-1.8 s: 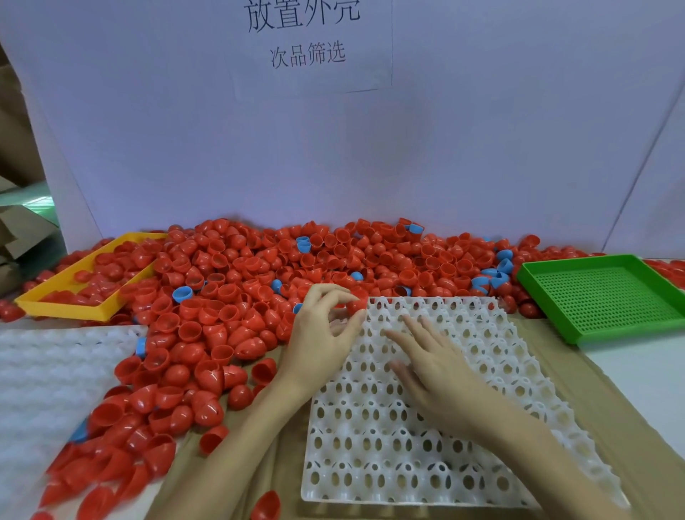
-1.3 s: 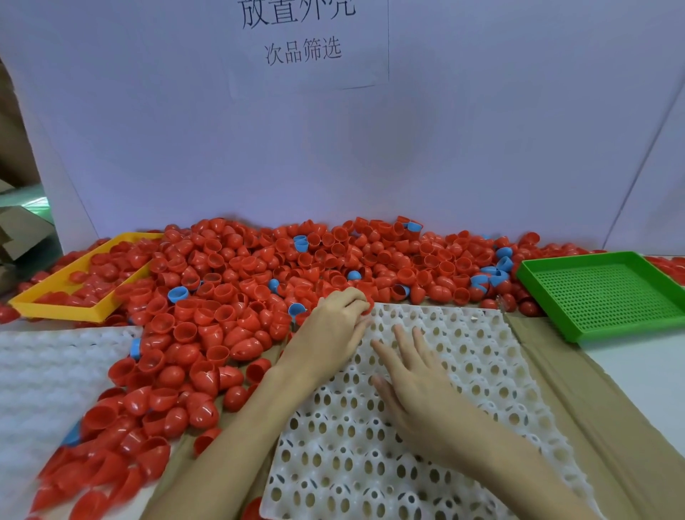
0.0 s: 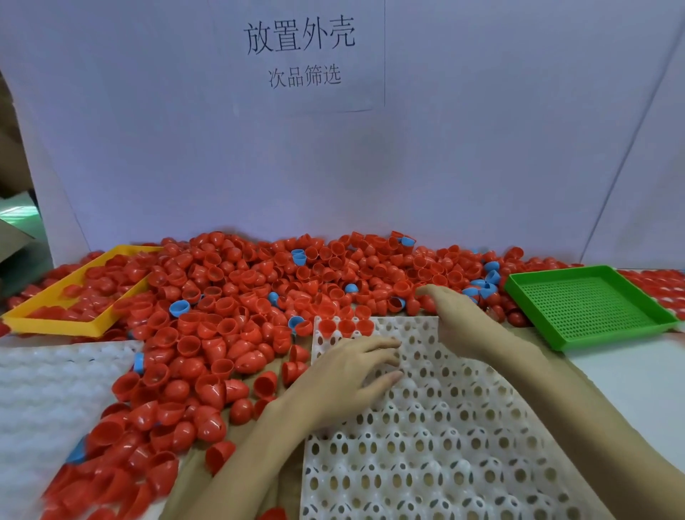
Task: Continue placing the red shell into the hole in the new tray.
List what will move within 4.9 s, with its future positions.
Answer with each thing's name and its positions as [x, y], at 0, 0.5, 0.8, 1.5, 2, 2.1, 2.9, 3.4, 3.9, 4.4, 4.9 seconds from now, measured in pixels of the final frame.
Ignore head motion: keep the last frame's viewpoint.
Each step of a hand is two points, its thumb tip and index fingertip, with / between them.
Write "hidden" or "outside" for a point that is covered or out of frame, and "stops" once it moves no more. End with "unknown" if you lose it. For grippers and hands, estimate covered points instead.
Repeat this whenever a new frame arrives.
red plastic half shell: hidden hidden [390, 292] [399, 319] [388, 337] [388, 340] [401, 335] [380, 328] stops
left hand: [400, 369]/[401, 358] [401, 369]/[400, 360] [384, 328]/[372, 311] [388, 331]/[375, 305] [394, 344]/[388, 327] [393, 346]/[392, 331] [409, 366]/[406, 366] [401, 362]/[389, 364] stops
right hand: [451, 319]/[417, 290] [427, 301]/[420, 277] [405, 314]/[398, 279] [399, 329]/[387, 308] [392, 329]/[388, 323] [392, 334]/[388, 325] [410, 329]/[394, 327] [429, 304]/[399, 279] [406, 288]/[401, 274] [404, 308]/[375, 285] [389, 300]/[399, 296]

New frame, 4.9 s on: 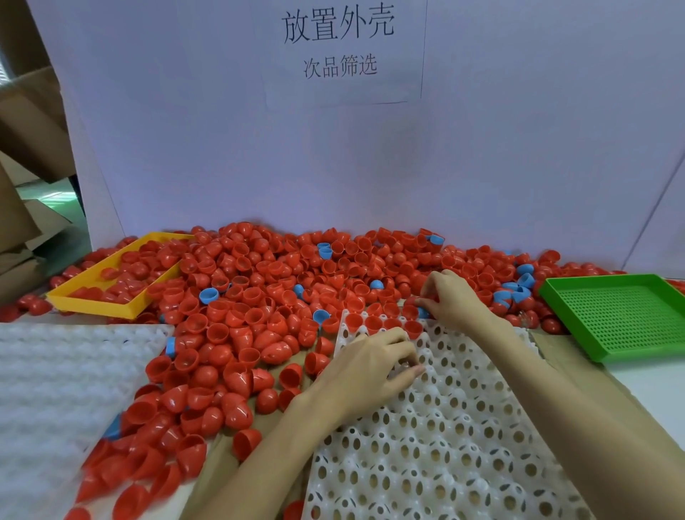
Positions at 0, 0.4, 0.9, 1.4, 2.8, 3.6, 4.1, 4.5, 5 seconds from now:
red plastic half shell: hidden [431, 296] [432, 348] [436, 344] [446, 336] [443, 328] [423, 322] [429, 325] [429, 325]
red plastic half shell: hidden hidden [411, 337] hidden [418, 329] [441, 351] hidden hidden hidden
left hand: [425, 363]/[415, 365] [426, 362]/[418, 361] [423, 343]/[417, 328] [438, 350]/[439, 329] [435, 343]/[424, 318] [421, 339]/[428, 371] [423, 346]/[429, 372] [414, 339]/[426, 338] [316, 308]/[304, 301]
right hand: [416, 299]/[427, 295] [436, 294]/[439, 296] [435, 351]/[439, 350] [440, 360]/[445, 357] [438, 345]/[441, 344] [441, 346]/[435, 320] [426, 306]/[425, 290] [439, 321]/[431, 307] [442, 335]/[427, 321]

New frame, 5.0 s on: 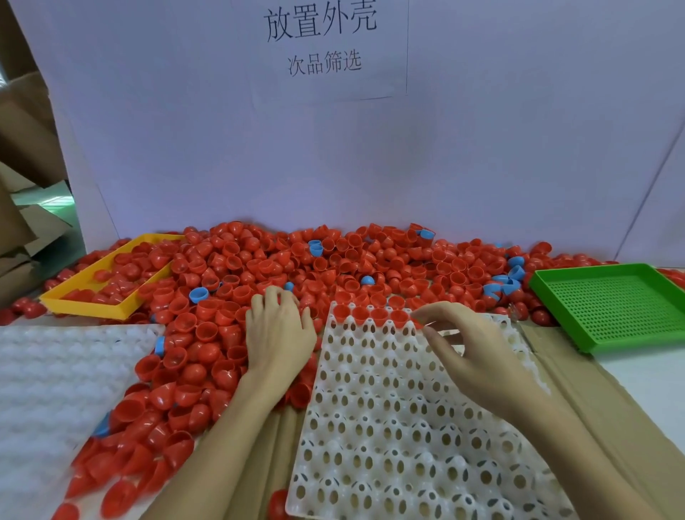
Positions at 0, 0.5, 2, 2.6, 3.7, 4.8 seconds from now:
red plastic half shell: hidden hidden [392, 333] [396, 323] hidden [440, 350]
left hand: [304, 304]/[293, 298] [347, 301]/[338, 291] [412, 337]/[403, 325] [410, 327]/[400, 310] [420, 360]/[420, 366] [404, 332]/[382, 311]
right hand: [427, 329]/[411, 315] [423, 330]/[415, 304] [416, 333]/[411, 309] [417, 335]/[417, 326] [435, 293]/[436, 296] [435, 301]/[410, 287]

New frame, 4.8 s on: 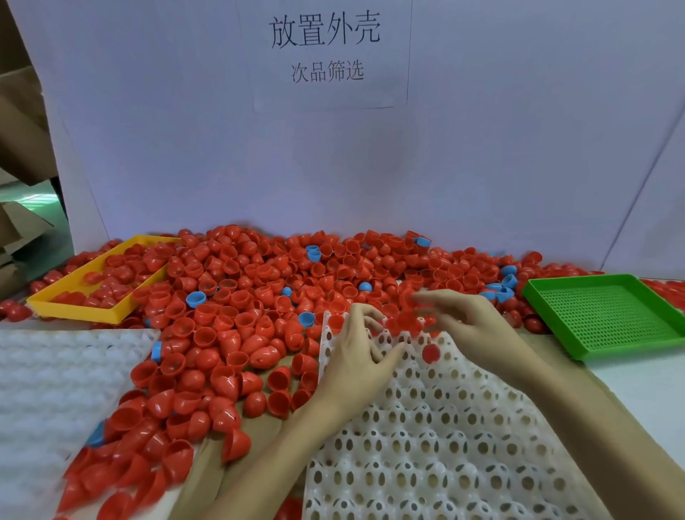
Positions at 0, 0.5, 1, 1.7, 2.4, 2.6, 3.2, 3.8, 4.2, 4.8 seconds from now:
red plastic half shell: [430, 353] [430, 353] [430, 353] [430, 353] [449, 359] [443, 336] [451, 332] [459, 327] stops
left hand: [405, 339]/[384, 318] [408, 343]/[409, 321] [403, 340]/[403, 331] [409, 355]/[419, 362] [412, 357]/[419, 367] [422, 349]/[412, 324] [301, 309]/[294, 294] [304, 310]/[307, 302] [314, 312]/[317, 303] [311, 293]/[304, 276]
right hand: [435, 308]/[411, 294] [431, 335]/[416, 323] [445, 326]/[442, 315] [462, 318]/[450, 306] [448, 350]/[444, 349] [446, 330]/[445, 329] [427, 347]/[409, 335] [426, 350]/[408, 347] stops

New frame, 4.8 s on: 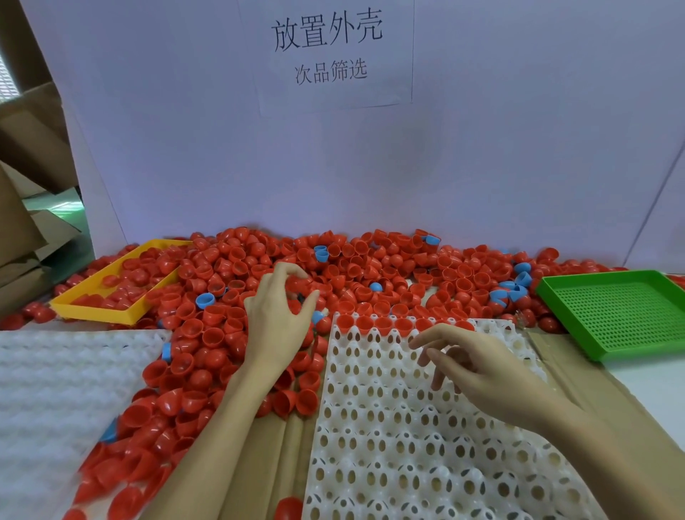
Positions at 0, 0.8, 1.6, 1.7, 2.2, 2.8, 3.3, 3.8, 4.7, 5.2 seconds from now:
red plastic half shell: hidden hidden [418, 331] [421, 329] [397, 301] [434, 326] [426, 324] hidden hidden hidden
red plastic half shell: hidden hidden [392, 334] [395, 329] [390, 328] [400, 326] [402, 330] [416, 330] hidden hidden
left hand: [316, 293]/[309, 276] [323, 325]/[321, 319] [416, 347]/[408, 308] [412, 344]/[400, 309] [389, 314]/[396, 310] [416, 323]/[414, 317] [414, 326]/[410, 321] [416, 329]/[415, 330] [432, 380]/[428, 373] [427, 372]/[424, 373]
right hand: [430, 350]/[411, 348] [428, 354]/[409, 357] [418, 344]/[415, 321] [419, 343]/[418, 319] [426, 334]/[425, 286] [423, 335]/[423, 312] [425, 345]/[420, 338] [415, 353]/[412, 345] [475, 334]/[465, 322] [454, 286]/[436, 277]

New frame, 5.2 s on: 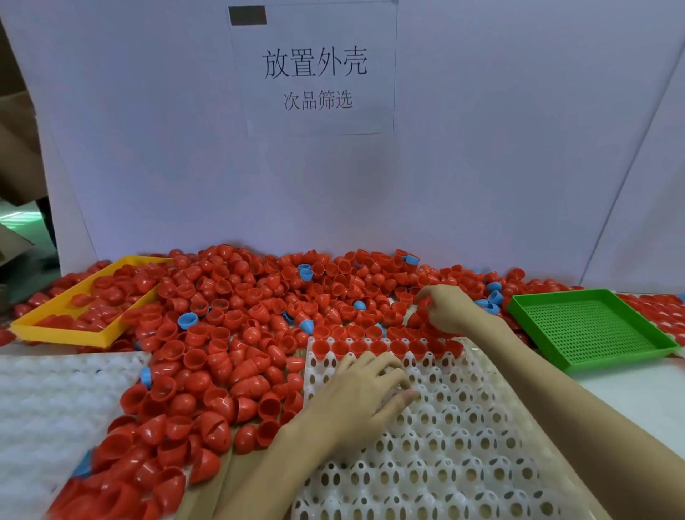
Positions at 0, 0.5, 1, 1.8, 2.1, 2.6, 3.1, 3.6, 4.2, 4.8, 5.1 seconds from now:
red plastic half shell: hidden [420, 305] [414, 309] [403, 364] [412, 348] [415, 356] [401, 341] hidden hidden hidden hidden
left hand: [414, 388]/[409, 389] [413, 389]/[410, 389] [411, 372]/[401, 350] [414, 372]/[407, 343] [383, 349]/[377, 328] [415, 366]/[406, 333] [386, 342]/[384, 337] [412, 391]/[418, 355] [408, 383]/[414, 371] [353, 290]/[338, 281] [347, 286]/[339, 268]
right hand: [434, 304]/[417, 295] [433, 308]/[416, 298] [412, 307]/[410, 299] [418, 354]/[398, 351] [429, 344]/[415, 346] [420, 346]/[409, 355] [401, 357]/[403, 334] [472, 344]/[470, 341] [463, 341]/[462, 342] [464, 334]/[458, 338] [461, 335]/[455, 342]

